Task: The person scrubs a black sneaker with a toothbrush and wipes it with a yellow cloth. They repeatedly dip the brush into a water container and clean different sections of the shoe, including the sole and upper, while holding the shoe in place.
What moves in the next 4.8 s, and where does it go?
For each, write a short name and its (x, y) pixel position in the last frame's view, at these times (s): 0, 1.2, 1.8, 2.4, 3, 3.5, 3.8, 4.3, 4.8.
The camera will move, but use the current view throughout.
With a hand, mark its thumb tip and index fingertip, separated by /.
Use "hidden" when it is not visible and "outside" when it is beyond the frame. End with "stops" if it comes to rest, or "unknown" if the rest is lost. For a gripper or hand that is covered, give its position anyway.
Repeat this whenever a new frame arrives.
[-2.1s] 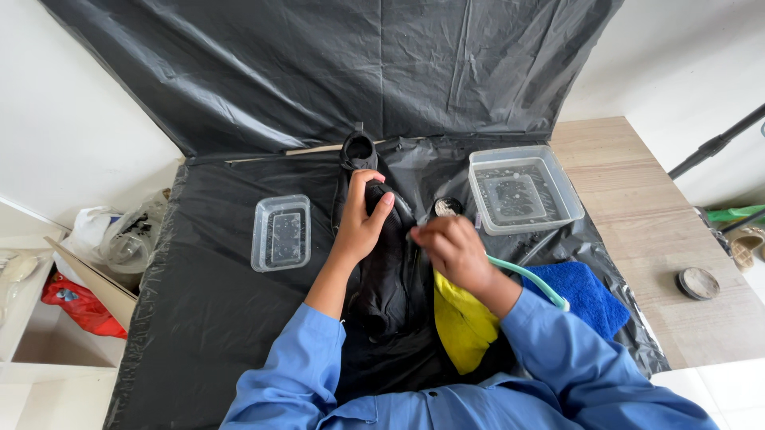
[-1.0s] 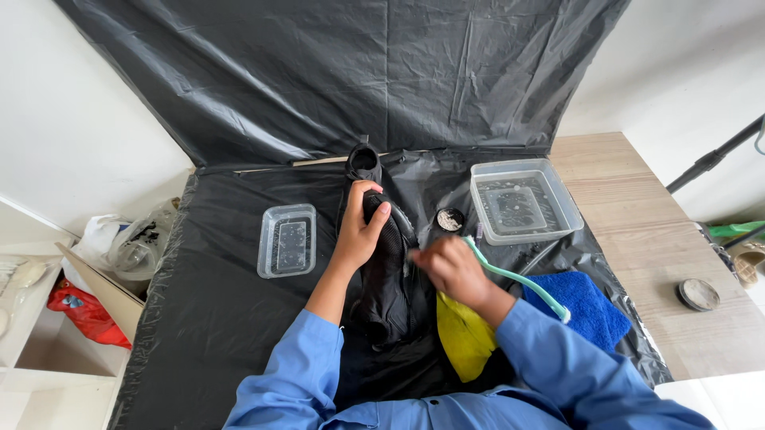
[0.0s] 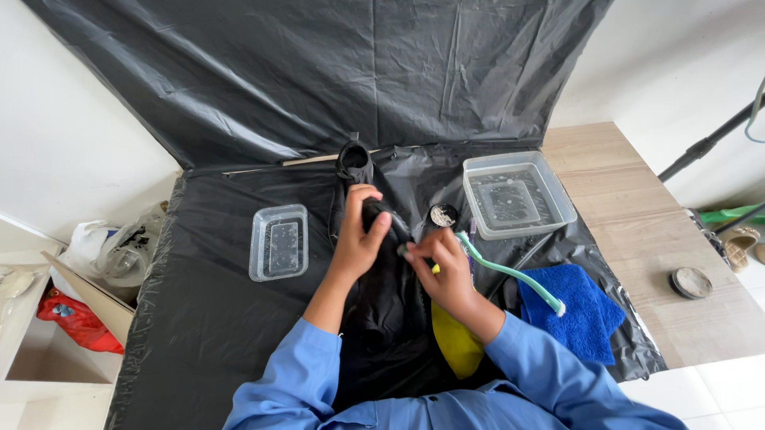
black sneaker: (382, 275) (390, 277) (387, 277) (378, 271) (377, 268) (381, 269) (379, 266) (386, 266) (397, 256)
small green and white scrubbing sponge: (409, 248) (418, 233) (415, 231) (401, 244) (399, 283) (407, 238) (404, 283) (400, 201) (420, 188)
left hand: (388, 217)/(381, 206) (382, 210)/(400, 210) (397, 207)/(396, 204) (383, 194)/(385, 195) (378, 194)/(381, 194) (383, 195)/(385, 195) (377, 194)/(381, 193) (375, 248)/(364, 204) (387, 335)/(374, 332)
right hand: (408, 258)/(416, 259) (422, 242)/(429, 241) (419, 238)/(425, 240) (408, 257)/(410, 255) (406, 294)/(404, 292) (412, 249)/(411, 245) (409, 295)/(406, 292) (410, 204)/(404, 205) (427, 192)/(424, 195)

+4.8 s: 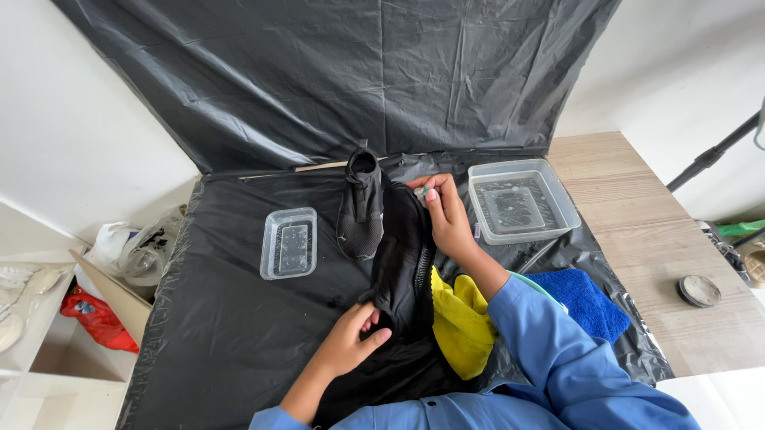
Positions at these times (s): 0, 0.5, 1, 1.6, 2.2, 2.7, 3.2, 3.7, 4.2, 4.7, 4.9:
black sneaker: (402, 258) (404, 252) (388, 255) (386, 257) (391, 259) (390, 264) (385, 259) (385, 252) (391, 253) (388, 252) (395, 257)
small green and white scrubbing sponge: (423, 192) (434, 182) (411, 240) (402, 282) (405, 272) (422, 236) (420, 255) (407, 307) (415, 246) (405, 282) (424, 222)
left hand: (392, 335)/(379, 333) (412, 266)/(409, 274) (370, 261)/(377, 258) (368, 265)/(374, 255) (369, 271)/(376, 257) (363, 269)/(369, 258) (356, 266)/(361, 254) (364, 258)/(370, 247) (362, 254)/(366, 241) (363, 261)/(366, 249) (369, 266)/(374, 254)
right hand: (431, 196)/(427, 199) (446, 181)/(438, 182) (418, 256)/(418, 243) (414, 289)/(411, 287) (414, 292)/(411, 287) (430, 256)/(429, 251) (427, 275)/(435, 270) (412, 325)/(411, 324) (424, 262)/(421, 254) (411, 300)/(415, 294) (428, 238)/(435, 235)

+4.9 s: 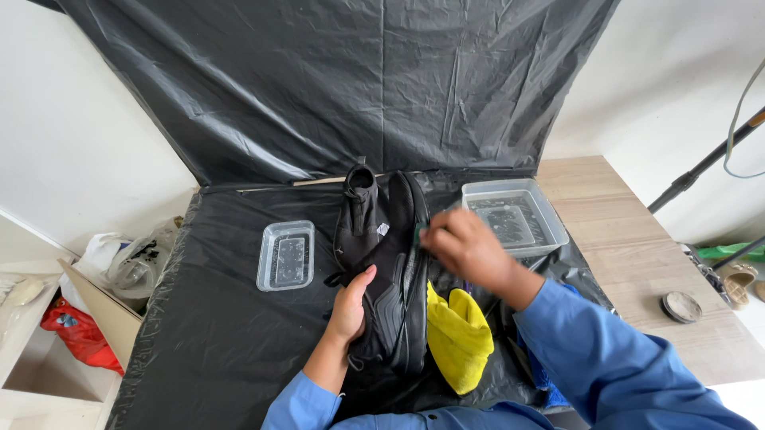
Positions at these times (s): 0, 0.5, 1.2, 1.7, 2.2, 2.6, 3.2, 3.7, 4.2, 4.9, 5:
black sneaker: (392, 271) (389, 269) (386, 271) (377, 249) (403, 268) (396, 258) (397, 250) (386, 246) (372, 240) (400, 264) (403, 273)
small green and white scrubbing sponge: (422, 235) (408, 292) (412, 268) (453, 323) (453, 201) (417, 214) (465, 272) (410, 300) (451, 307) (491, 240) (490, 237)
yellow cloth: (459, 337) (459, 337) (459, 337) (450, 331) (441, 251) (417, 252) (456, 326) (390, 318) (437, 354) stops
left hand: (366, 279)/(371, 268) (362, 284)/(368, 270) (367, 275)/(374, 267) (362, 272)/(367, 257) (384, 286)/(394, 281) (381, 273)/(394, 264) (378, 268)/(384, 261) (369, 259)/(401, 253) (340, 250)/(366, 236) (395, 274)/(394, 271) (400, 282)/(401, 284)
right hand: (426, 250)/(433, 247) (411, 308)/(415, 303) (416, 278)/(419, 280) (439, 364)/(452, 324) (432, 213)/(442, 205) (412, 227)/(413, 214) (446, 284)/(451, 272) (415, 319)/(403, 305) (440, 332)/(445, 319) (485, 247)/(487, 243) (484, 252)/(488, 249)

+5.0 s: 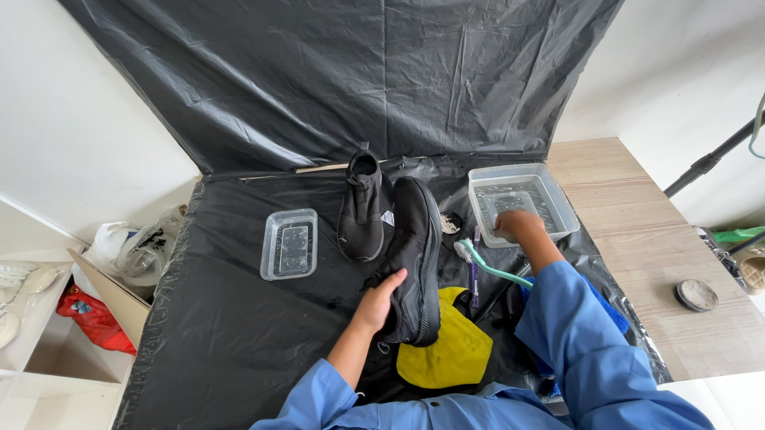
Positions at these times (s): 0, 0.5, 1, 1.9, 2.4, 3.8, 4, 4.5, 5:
black sneaker: (409, 263) (413, 262) (405, 261) (395, 251) (390, 248) (400, 235) (403, 237) (405, 234) (407, 227)
small green and white scrubbing sponge: (500, 224) (499, 207) (481, 210) (452, 216) (456, 206) (428, 287) (420, 312) (424, 288) (426, 275)
left hand: (406, 273)/(407, 274) (429, 304)/(422, 288) (427, 319)/(411, 293) (402, 285)/(404, 269) (396, 286)/(397, 267) (400, 276)/(401, 258) (400, 273)/(405, 255) (406, 273)/(412, 255) (407, 266)/(412, 250)
right hand: (493, 240)/(497, 237) (502, 216)/(499, 217) (496, 223)/(501, 231) (453, 230)/(453, 221) (463, 215)/(466, 208) (437, 291)/(434, 293) (430, 320)/(431, 324) (444, 299)/(432, 304) (438, 286)/(430, 286)

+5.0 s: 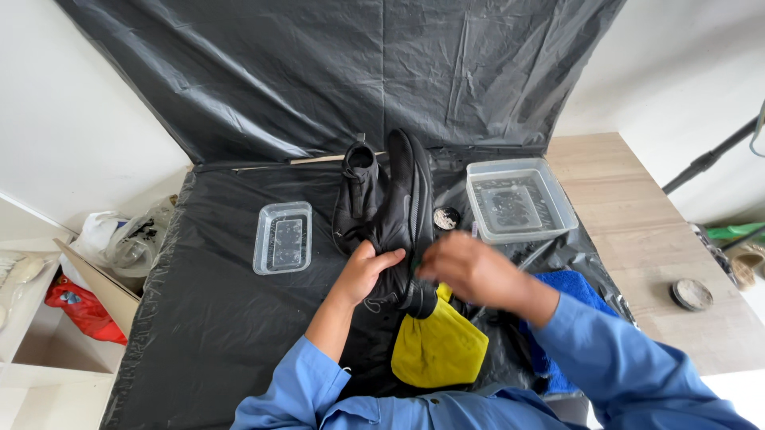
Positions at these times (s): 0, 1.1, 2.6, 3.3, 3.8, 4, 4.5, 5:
black sneaker: (403, 222) (401, 215) (394, 219) (388, 204) (383, 200) (385, 202) (396, 227) (397, 238)
small green and white scrubbing sponge: (421, 274) (420, 269) (421, 249) (416, 273) (408, 275) (398, 300) (463, 244) (467, 248)
left hand: (402, 263)/(407, 246) (402, 258)/(407, 239) (395, 259)/(398, 236) (391, 248)/(394, 226) (390, 247)/(395, 230) (390, 247)/(394, 231) (398, 240)/(397, 223) (433, 279)/(414, 239)
right hand: (433, 285)/(425, 284) (429, 281)/(425, 281) (431, 261)/(429, 257) (424, 283)/(418, 281) (418, 287)/(413, 281) (406, 317)/(404, 312) (477, 256)/(468, 251) (484, 257)/(476, 253)

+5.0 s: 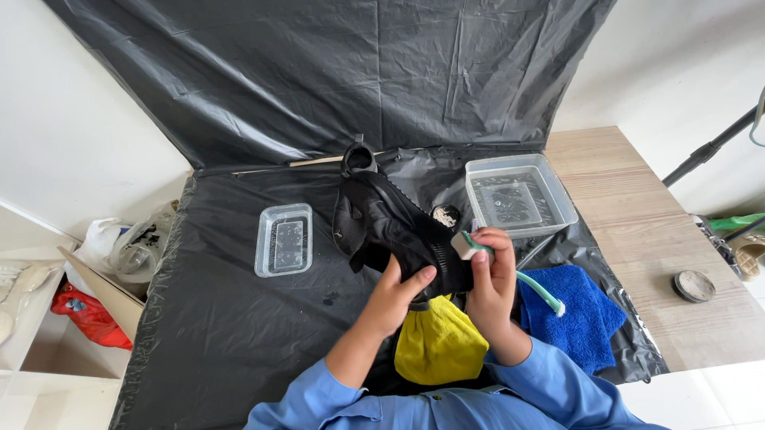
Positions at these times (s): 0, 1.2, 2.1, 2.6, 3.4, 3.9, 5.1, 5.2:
black sneaker: (397, 236) (356, 214) (344, 220) (352, 223) (346, 218) (364, 218) (402, 272) (399, 263)
small green and white scrubbing sponge: (466, 245) (441, 264) (432, 258) (431, 251) (452, 269) (445, 259) (453, 238) (449, 245)
left hand: (434, 277)/(414, 238) (417, 289)/(406, 286) (409, 283)/(401, 259) (411, 281)/(405, 256) (404, 287)/(388, 248) (420, 294)/(418, 279) (450, 288)/(447, 282) (440, 288)/(441, 285)
right hand: (484, 254)/(476, 250) (454, 276)/(444, 273) (434, 275)/(439, 275) (436, 265)/(437, 260) (461, 278)/(462, 276) (452, 273)/(450, 264) (463, 250)/(459, 241) (455, 267)/(454, 259)

